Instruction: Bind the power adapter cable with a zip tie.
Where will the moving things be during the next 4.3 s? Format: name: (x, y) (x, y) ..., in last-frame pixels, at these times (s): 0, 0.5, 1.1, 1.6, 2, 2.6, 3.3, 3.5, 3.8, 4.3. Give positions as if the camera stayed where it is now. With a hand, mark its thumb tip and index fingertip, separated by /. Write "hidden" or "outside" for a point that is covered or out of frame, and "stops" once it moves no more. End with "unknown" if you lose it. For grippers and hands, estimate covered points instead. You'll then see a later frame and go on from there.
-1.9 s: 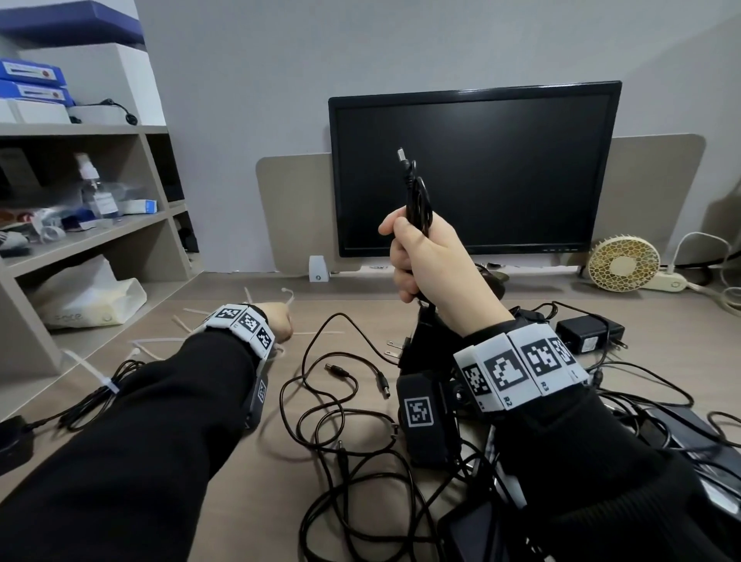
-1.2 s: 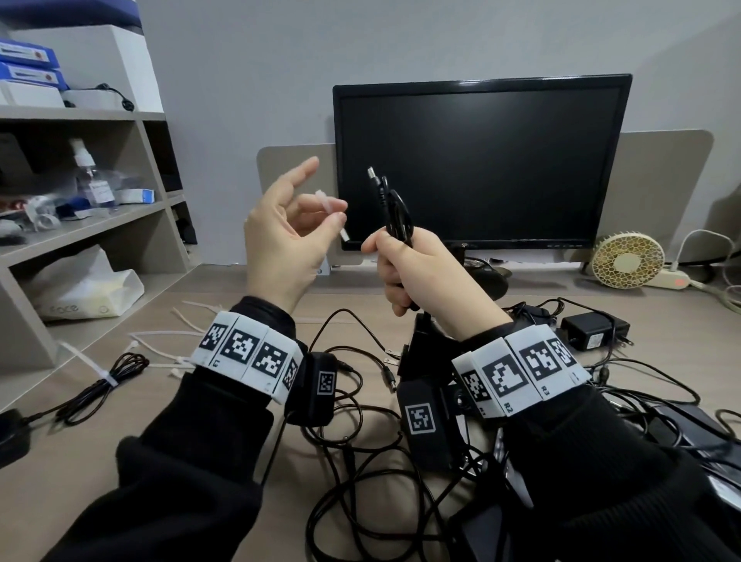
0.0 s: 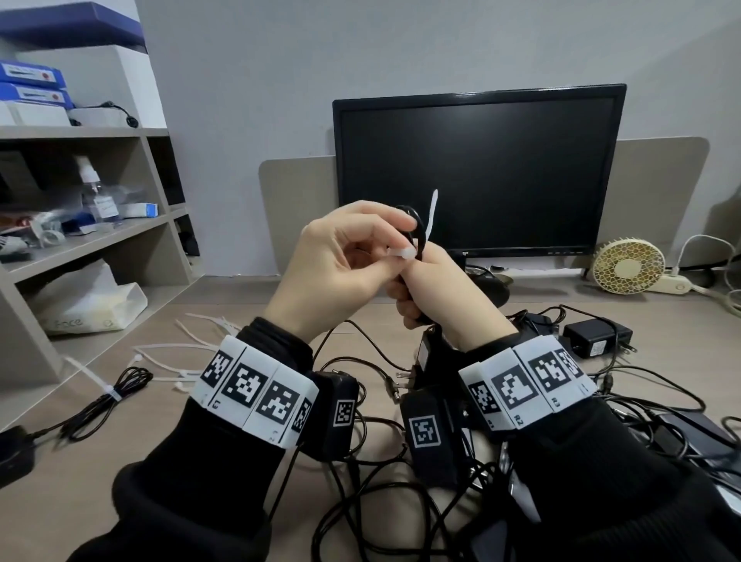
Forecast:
black power adapter with cable: (435, 357) (441, 356) (428, 354) (438, 346) (441, 345) (441, 342) (437, 343) stops
white zip tie: (426, 232) (392, 233) (386, 255) (397, 251) (394, 247) (396, 243) (400, 245) stops
left hand: (409, 256)/(409, 261) (397, 253)/(408, 257) (405, 284)/(409, 284) (381, 264)/(385, 254) (374, 259)/(376, 244) (379, 261)/(378, 250) (380, 257)/(387, 242) (382, 258)/(388, 244) (382, 259)/(390, 241) (384, 257)/(392, 236)
right hand: (388, 252)/(384, 267) (392, 257)/(398, 262) (403, 213)/(399, 254) (406, 219)/(398, 243) (408, 210)/(406, 239) (406, 226)/(414, 228) (409, 226)/(416, 226) (410, 227)/(420, 230) stops

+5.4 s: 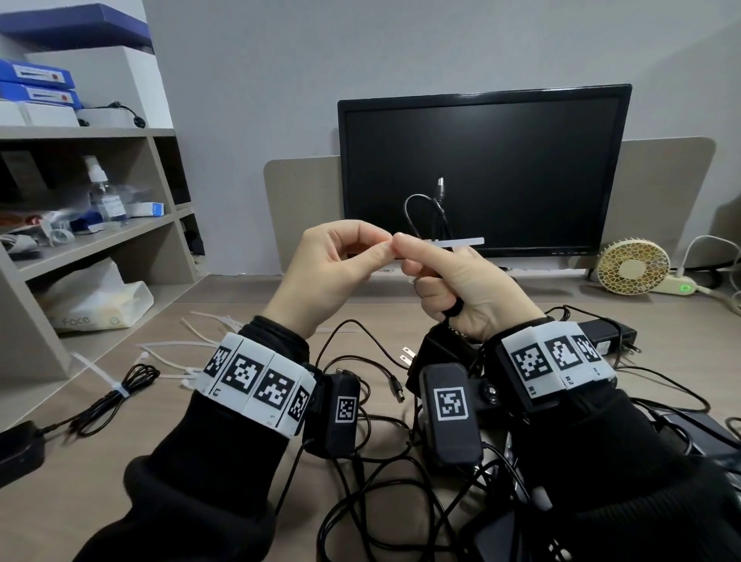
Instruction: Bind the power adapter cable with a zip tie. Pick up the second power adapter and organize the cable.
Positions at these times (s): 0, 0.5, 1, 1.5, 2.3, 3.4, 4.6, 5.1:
black power adapter with cable: (440, 350) (467, 334) (446, 351) (416, 353) outside hidden (110, 391) (110, 391)
white zip tie: (446, 243) (389, 247) (428, 241) (339, 247) (8, 277) (135, 399) stops
black power adapter with white label and cable: hidden hidden hidden hidden hidden hidden (435, 443) (408, 287)
left hand: (394, 244)/(396, 250) (336, 262)/(337, 268) (411, 240)/(412, 276) (376, 249)/(302, 279) outside/(0, 361) (151, 355)/(144, 317) (466, 457)/(449, 399) (433, 302)/(399, 230)
right hand: (396, 235)/(405, 261) (426, 223)/(451, 243) (391, 234)/(405, 255) (356, 208)/(378, 237) (38, 268)/(17, 283) (214, 329)/(221, 322) (488, 292)/(476, 293) (458, 255)/(450, 260)

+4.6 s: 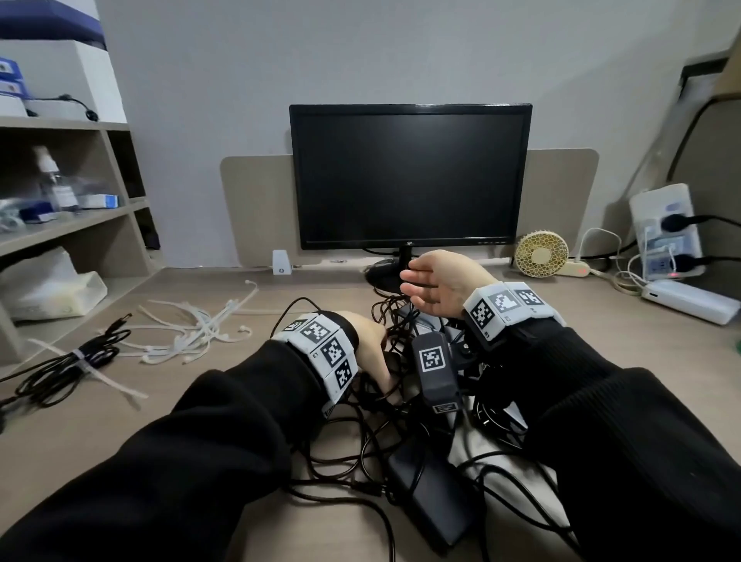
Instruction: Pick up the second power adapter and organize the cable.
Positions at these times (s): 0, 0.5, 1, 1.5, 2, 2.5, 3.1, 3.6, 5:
black power adapter with white label and cable: (373, 392) (346, 260) (357, 259) (357, 295) (360, 298) (321, 313) (374, 286) (360, 301) (369, 278)
left hand: (395, 396)/(386, 358) (364, 269)/(339, 215) (363, 278)/(355, 218) (329, 240)/(341, 238) (300, 219)/(286, 249) (317, 219)/(330, 222) (309, 252)/(300, 273) (316, 205)/(311, 223) (343, 229)/(331, 262)
right hand: (413, 266)/(404, 268) (388, 235)/(381, 239) (352, 232)/(345, 237) (349, 265)/(348, 256) (335, 252)/(341, 243) (314, 253)/(303, 255) (375, 214)/(363, 208) (326, 243)/(315, 254) (377, 198)/(374, 201)

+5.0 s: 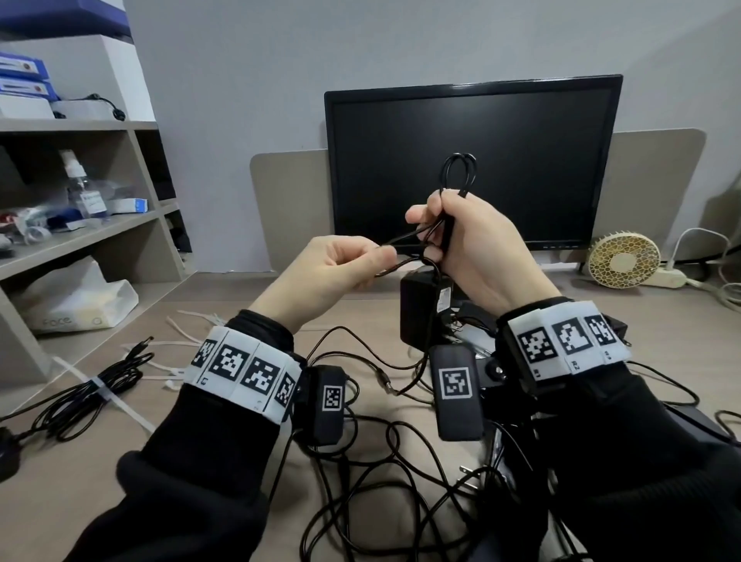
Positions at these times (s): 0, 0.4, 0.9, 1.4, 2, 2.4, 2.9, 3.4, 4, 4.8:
black power adapter with white label and cable: (424, 307) (419, 313) (423, 303) (406, 309) (420, 297) (419, 304) (423, 330) (411, 331) (409, 312) (401, 346)
left hand: (392, 245)/(376, 285) (373, 239)/(350, 267) (363, 239)/(349, 257) (385, 259)/(382, 247) (285, 222)/(294, 233) (298, 249)/(305, 252) (328, 202)/(318, 230) (363, 223)/(375, 221) (400, 266)/(391, 297) (322, 185)/(336, 222)
right hand: (434, 204)/(432, 209) (436, 199)/(435, 202) (457, 187)/(462, 193) (442, 194)/(448, 204) (443, 190)/(455, 196) (443, 185)/(447, 199) (375, 225)/(373, 251) (357, 258)/(351, 242) (427, 196)/(425, 209) (360, 239)/(361, 257)

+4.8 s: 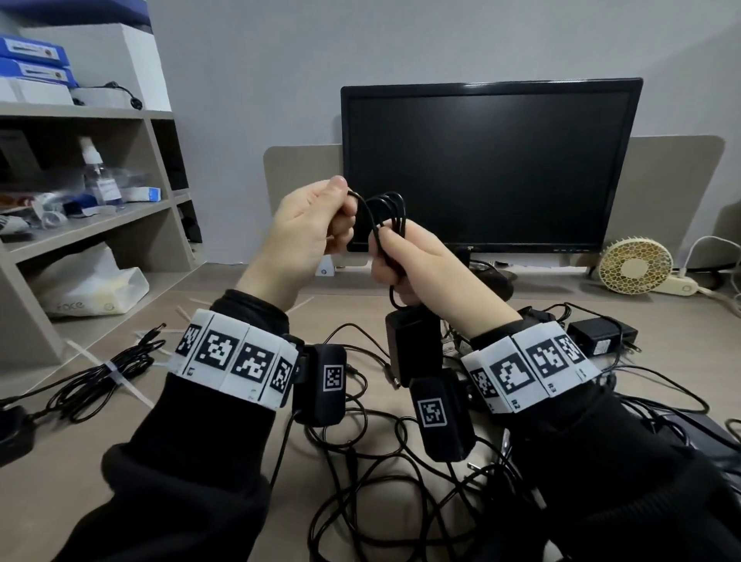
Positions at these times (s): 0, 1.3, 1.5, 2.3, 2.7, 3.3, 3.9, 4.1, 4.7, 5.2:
black power adapter with white label and cable: (415, 342) (424, 335) (427, 333) (427, 331) (428, 330) (422, 337) (385, 348) (393, 346) (418, 341) (410, 340)
white zip tie: hidden hidden hidden hidden hidden (314, 217) (363, 192) (365, 205) (371, 244) (412, 220)
left hand: (341, 178)/(354, 216) (324, 295)/(327, 298) (299, 333)/(302, 330) (301, 352)/(307, 347) (305, 328)/(304, 329) (317, 213)/(327, 208) (334, 190)/(345, 173) (343, 205)/(353, 189) (355, 186)/(384, 189) (403, 207)/(391, 237)
right hand: (377, 234)/(377, 252) (400, 222)/(400, 239) (405, 215)/(406, 235) (402, 212)/(402, 233) (403, 213)/(403, 233) (393, 226)/(394, 242) (381, 221)/(392, 234) (386, 218)/(401, 230) (393, 235)/(377, 243) (386, 218)/(391, 247)

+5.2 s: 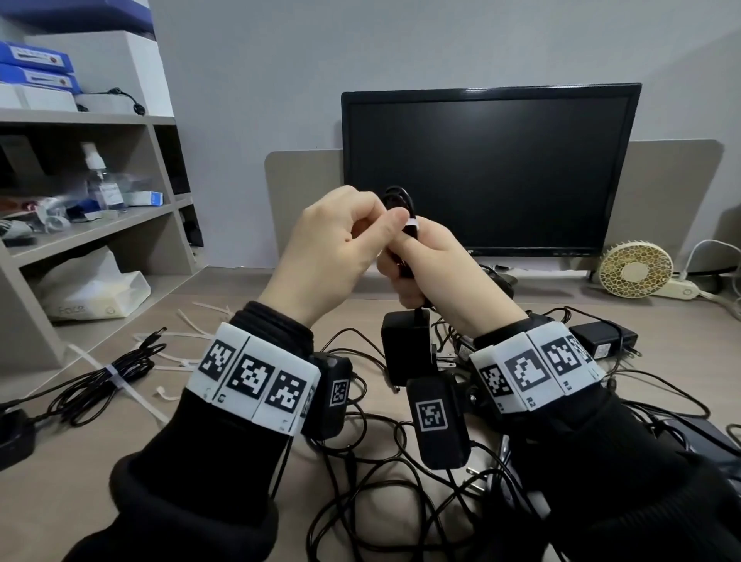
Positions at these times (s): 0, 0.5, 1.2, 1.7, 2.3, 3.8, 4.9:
black power adapter with white label and cable: (409, 344) (419, 346) (422, 341) (431, 337) (426, 338) (435, 327) (453, 326)
white zip tie: (410, 225) (403, 238) (393, 218) (402, 243) (402, 232) (403, 215) (404, 239)
left hand: (401, 212)/(389, 242) (395, 236)/(384, 257) (364, 252)/(390, 217) (397, 242)/(390, 268) (392, 255)/(391, 275) (382, 207)/(387, 240) (370, 230)/(383, 248)
right hand: (384, 223)/(390, 251) (386, 248)/(397, 249) (434, 190)/(417, 211) (451, 180)/(434, 209) (438, 184)/(423, 213) (403, 183)/(422, 222) (416, 211)/(433, 232)

